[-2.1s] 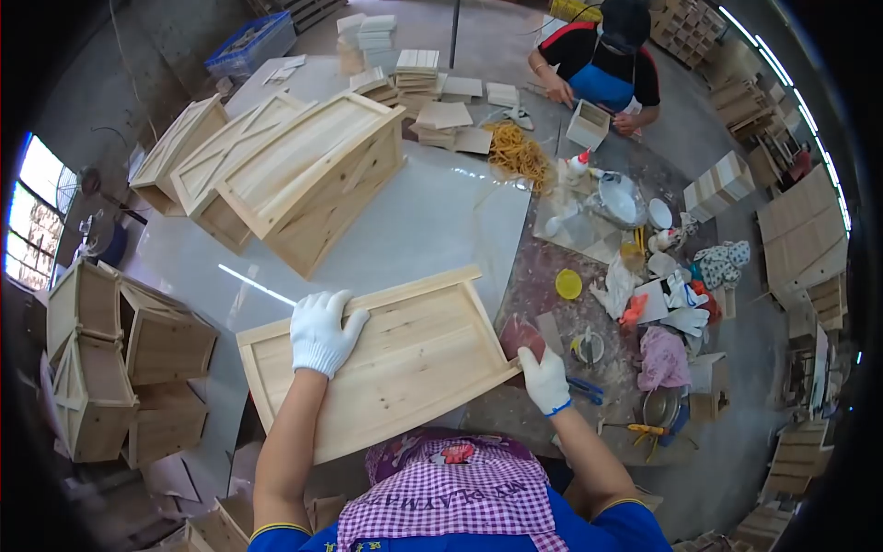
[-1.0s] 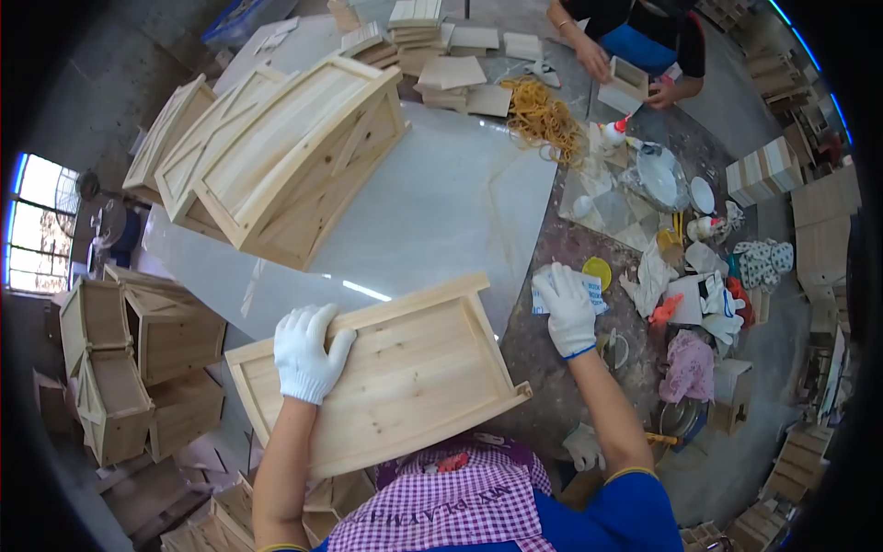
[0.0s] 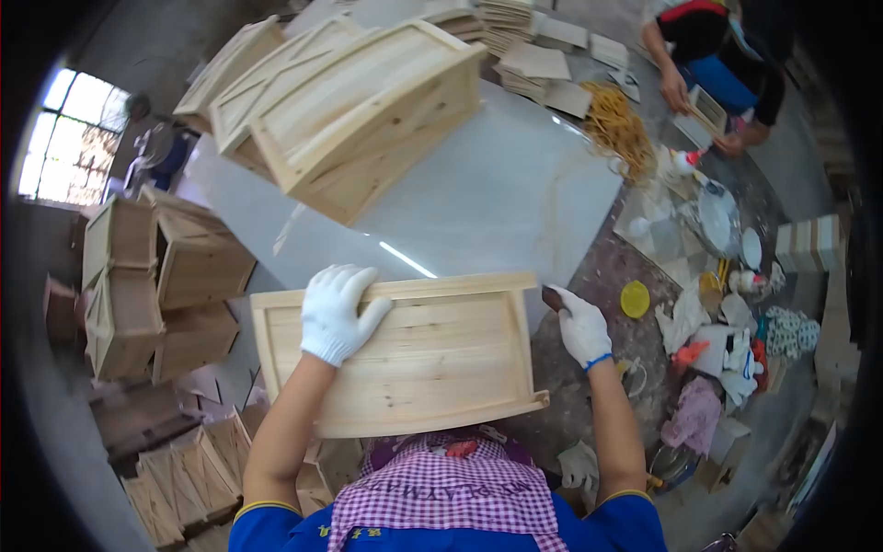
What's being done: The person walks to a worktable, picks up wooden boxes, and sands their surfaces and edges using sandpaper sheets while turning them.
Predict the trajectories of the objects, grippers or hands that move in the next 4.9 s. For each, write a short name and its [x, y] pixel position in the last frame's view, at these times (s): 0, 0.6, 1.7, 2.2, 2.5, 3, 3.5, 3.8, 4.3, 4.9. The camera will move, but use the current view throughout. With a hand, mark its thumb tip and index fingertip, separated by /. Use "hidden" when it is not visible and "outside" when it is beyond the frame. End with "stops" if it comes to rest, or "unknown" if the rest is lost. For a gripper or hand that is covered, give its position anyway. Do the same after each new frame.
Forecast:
tapered wooden planter box: [400, 355] [378, 367] [396, 351] [396, 344] [396, 340] [395, 354] [372, 372] [372, 371] [370, 365] [380, 366]
sandpaper sheet with blue-printed back: [553, 298] [547, 315] [473, 440] [549, 430] [571, 417] [534, 437] [432, 461] [301, 442] [289, 444] [253, 452]
left hand: [380, 305]/[370, 279] [271, 347]/[270, 335] [327, 428]/[323, 405] unknown
right hand: [555, 317]/[550, 302] [532, 324]/[536, 303] [427, 427]/[431, 414] [527, 419]/[538, 405] [562, 415]/[563, 395] [494, 427]/[486, 410] [400, 444]/[391, 431] [287, 452]/[270, 440] [284, 457]/[264, 443] [253, 459]/[231, 442]

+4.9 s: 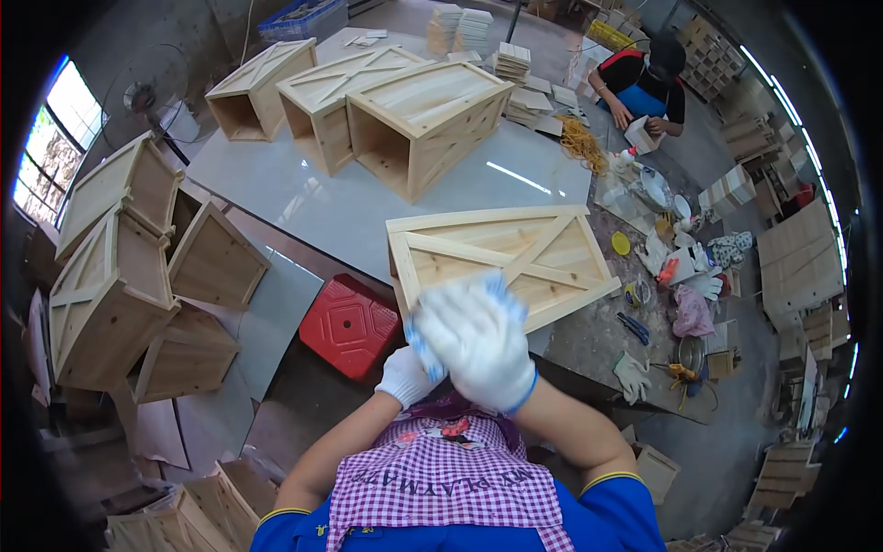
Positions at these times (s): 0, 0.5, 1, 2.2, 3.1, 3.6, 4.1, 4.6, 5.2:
tapered wooden planter box: [504, 269] [498, 271] [509, 273] [507, 276] [467, 263] [469, 259] [463, 257] [487, 251] [506, 270]
sandpaper sheet with blue-printed back: [462, 315] [554, 262] [596, 254] [591, 223] [476, 202] [447, 235] [476, 229] [414, 236] [593, 209]
left hand: [446, 362]/[440, 345] [436, 328]/[419, 283] [427, 275]/[386, 242] [413, 273]/[379, 247] [420, 270]/[384, 247] [402, 262]/[384, 248] [377, 265]/[385, 252] [364, 266]/[387, 253] [406, 234]/[407, 235]
right hand: [441, 348]/[422, 318] [533, 305]/[519, 288] [578, 258]/[573, 241] [587, 229]/[577, 209] [469, 234]/[451, 227] [450, 261]/[424, 246] [464, 268]/[446, 258] [402, 261]/[380, 249] [592, 214]/[582, 212]

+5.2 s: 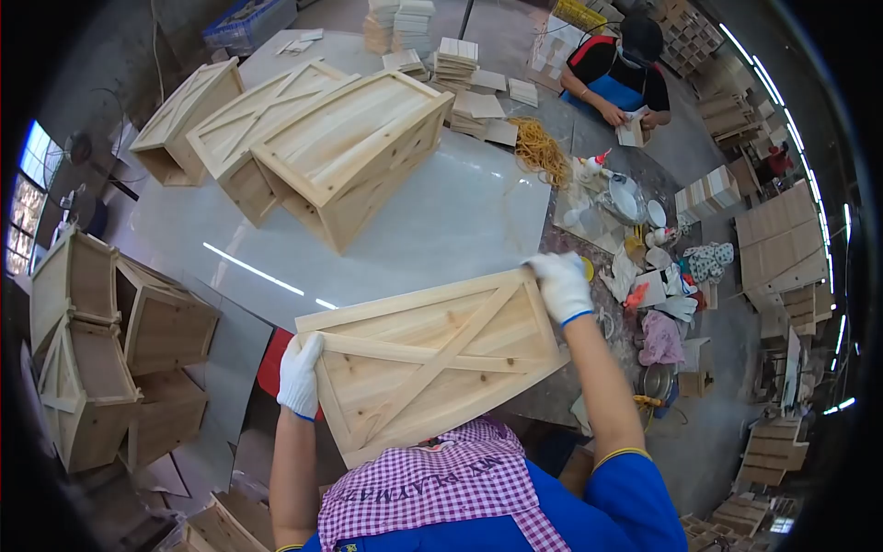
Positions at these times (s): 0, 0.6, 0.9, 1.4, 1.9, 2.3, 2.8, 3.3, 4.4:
tapered wooden planter box: [430, 362] [448, 326] [456, 302] [437, 300] [438, 308] [440, 326] [425, 335] [403, 353] [404, 342]
sandpaper sheet with blue-printed back: [541, 268] [587, 272] [584, 275] [573, 284] [590, 286] [581, 325] [382, 418] [413, 327] [387, 441]
left hand: [317, 336]/[323, 326] [330, 354]/[311, 333] [356, 374]/[321, 349] [354, 390]/[319, 367] [372, 412]/[333, 385] [397, 431]/[362, 405] [401, 430]/[381, 410] [396, 436]/[374, 413] [390, 437]/[365, 399]
right hand: [539, 275]/[528, 271] [579, 269]/[569, 262] [576, 279]/[574, 267] [539, 301]/[534, 278] [583, 301]/[577, 279] [568, 341]/[565, 318] [388, 452]/[359, 442] [432, 348]/[414, 321] [394, 449]/[359, 445]

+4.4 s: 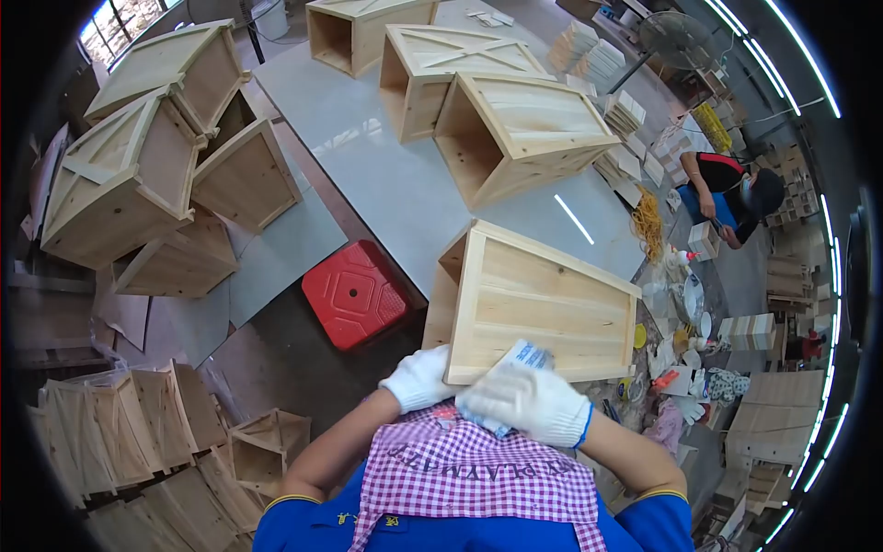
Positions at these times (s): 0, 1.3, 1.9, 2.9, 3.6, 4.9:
tapered wooden planter box: [535, 306] [557, 319] [555, 323] [534, 320] [526, 321] [533, 321]
sandpaper sheet with blue-printed back: [508, 382] [558, 242] [650, 304] [661, 325] [648, 314] [648, 321]
left hand: [473, 388]/[462, 342] [484, 309]/[463, 259] [478, 306]/[468, 258] [466, 307]/[460, 263] [466, 302]/[457, 259] [464, 307]/[449, 263]
right hand: [504, 394]/[478, 376] [530, 274]/[521, 254] [640, 318]/[634, 304] [643, 332]/[642, 320] [645, 330]/[648, 307] [634, 324]/[633, 305]

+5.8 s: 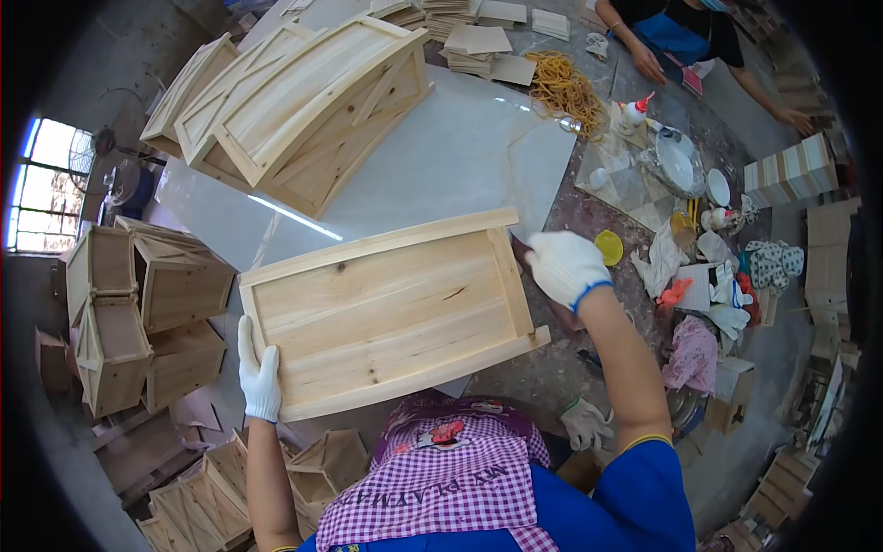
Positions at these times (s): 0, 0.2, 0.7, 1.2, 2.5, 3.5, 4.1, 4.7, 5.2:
tapered wooden planter box: [389, 315] [389, 313] [389, 315] [388, 317] [449, 295] [467, 279] [457, 286] [453, 285] [451, 281]
sandpaper sheet with blue-printed back: [533, 262] [539, 221] [592, 238] [563, 234] [524, 260] [588, 227] [582, 304] [564, 300] [586, 297]
left hand: [269, 351]/[244, 319] [270, 352]/[245, 319] [269, 350]/[244, 318] [269, 348]/[244, 315] [509, 218]/[515, 192] [507, 211]/[512, 190] [506, 210]/[510, 189] [503, 212]/[507, 193] [501, 212]/[505, 195]
right hand: [531, 246]/[538, 246] [543, 213]/[546, 206] [565, 244]/[546, 228] [565, 242]/[552, 223] [522, 245]/[516, 246] [595, 216]/[583, 204] [557, 303]/[541, 273] [557, 325]/[548, 321] [575, 311]/[555, 296]

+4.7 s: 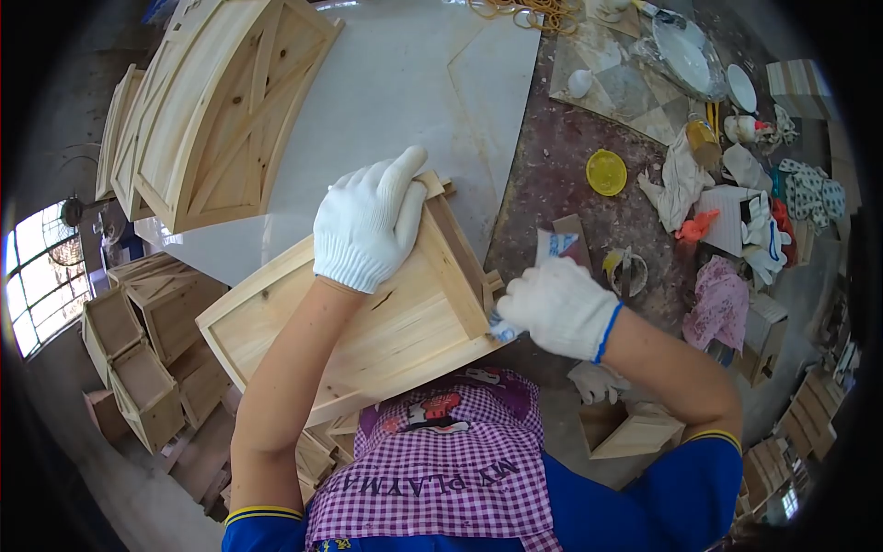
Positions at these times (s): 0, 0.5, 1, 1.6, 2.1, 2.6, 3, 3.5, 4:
tapered wooden planter box: [362, 312] [357, 307] [337, 334] [268, 365] [260, 365] [253, 363] [244, 367] [251, 363] [243, 371]
sandpaper sheet with blue-printed back: [535, 279] [570, 265] [537, 316] [547, 267] [203, 337] [218, 341] [189, 363] [206, 351] [232, 392]
left hand: [416, 187]/[416, 157] [413, 188]/[416, 159] [413, 193]/[412, 163] [236, 371]/[195, 354] [255, 387]/[237, 352] [244, 380]/[235, 349] [239, 383]/[234, 351] [251, 388]/[236, 345] [209, 381]/[245, 337]
right hand: [527, 316]/[516, 309] [555, 287]/[529, 266] [530, 345]/[538, 293] [541, 303]/[536, 232] [216, 344]/[193, 337] [228, 352]/[204, 323] [197, 371]/[179, 351] [217, 361]/[198, 347] [240, 397]/[220, 385]

